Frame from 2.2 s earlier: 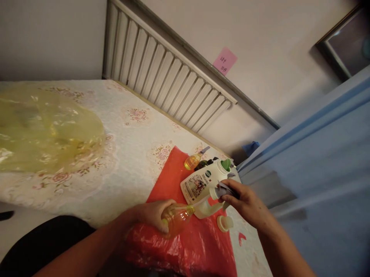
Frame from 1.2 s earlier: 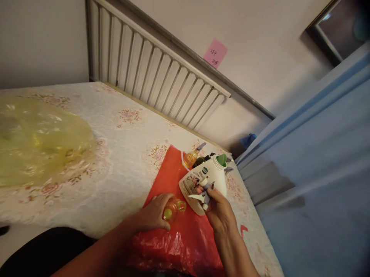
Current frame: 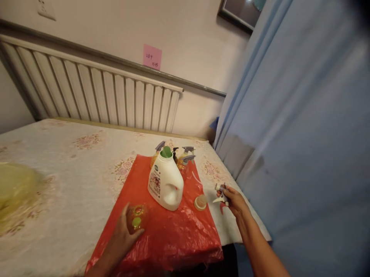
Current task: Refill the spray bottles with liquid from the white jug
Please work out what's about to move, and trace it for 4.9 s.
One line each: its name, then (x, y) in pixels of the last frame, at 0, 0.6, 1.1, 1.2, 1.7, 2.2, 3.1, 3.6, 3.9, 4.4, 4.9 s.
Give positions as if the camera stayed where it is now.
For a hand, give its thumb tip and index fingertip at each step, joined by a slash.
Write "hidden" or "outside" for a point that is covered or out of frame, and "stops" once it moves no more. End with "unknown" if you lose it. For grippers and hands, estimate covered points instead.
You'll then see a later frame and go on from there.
grey and white spray trigger head with tube: (221, 194) (200, 182) (194, 187) stops
white jug with green spout: (165, 182) (165, 182) (165, 182) (165, 182) (166, 184) (167, 184) (189, 199) (193, 218) (191, 222) (190, 219) (191, 218)
left hand: (141, 223)/(128, 204) (143, 221)/(132, 206) (143, 224)/(132, 206) (142, 224)/(133, 206) (138, 229)/(131, 208) (134, 231)/(132, 208) (136, 223)/(138, 200) (135, 227)/(139, 199) stops
right hand: (221, 189)/(221, 186) (198, 175)/(197, 175) (196, 176)/(196, 175) (196, 175)/(195, 174) (172, 189)/(175, 187) (171, 186)/(175, 187) (194, 191)/(197, 190) (200, 210)/(199, 209) (196, 212)/(194, 210) (197, 208)/(191, 208) (195, 205)/(189, 205)

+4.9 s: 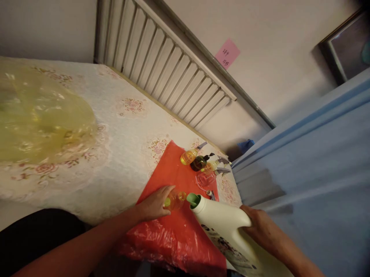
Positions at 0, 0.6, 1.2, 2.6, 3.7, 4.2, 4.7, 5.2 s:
white jug with green spout: (236, 236) (237, 233) (238, 232) (238, 229) stops
right hand: (248, 227)/(240, 224) (246, 223)/(238, 220) (247, 222)/(239, 218) (247, 217)/(241, 215) stops

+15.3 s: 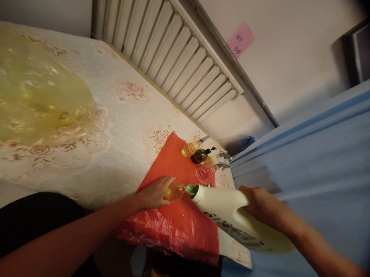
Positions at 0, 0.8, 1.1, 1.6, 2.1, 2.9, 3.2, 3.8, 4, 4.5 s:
white jug with green spout: (238, 216) (238, 216) (237, 216) (238, 216) (238, 216) (234, 222) (238, 221) (205, 167) (198, 157) (190, 158)
right hand: (248, 206)/(242, 205) (248, 207)/(243, 205) (248, 207)/(243, 205) (247, 207)/(243, 205) (247, 207)/(242, 204) (246, 215)/(241, 213) (252, 215)/(247, 209) unknown

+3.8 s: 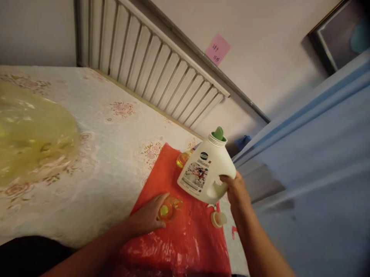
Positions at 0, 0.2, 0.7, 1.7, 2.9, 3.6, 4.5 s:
clear yellow spray bottle body: (168, 209) (168, 208) (168, 208) (189, 215) (191, 217) (195, 220) (196, 220)
grey and white spray trigger head with tube: (212, 206) (212, 206) (212, 206) (212, 206) (224, 196) (256, 207) (209, 210)
white jug with green spout: (200, 178) (193, 168) (185, 170) stops
left hand: (161, 224)/(169, 194) (160, 224)/(170, 194) (164, 222)/(167, 191) (191, 223)/(186, 201) (193, 229)/(189, 204) (198, 228)/(199, 205) (200, 229)/(202, 208)

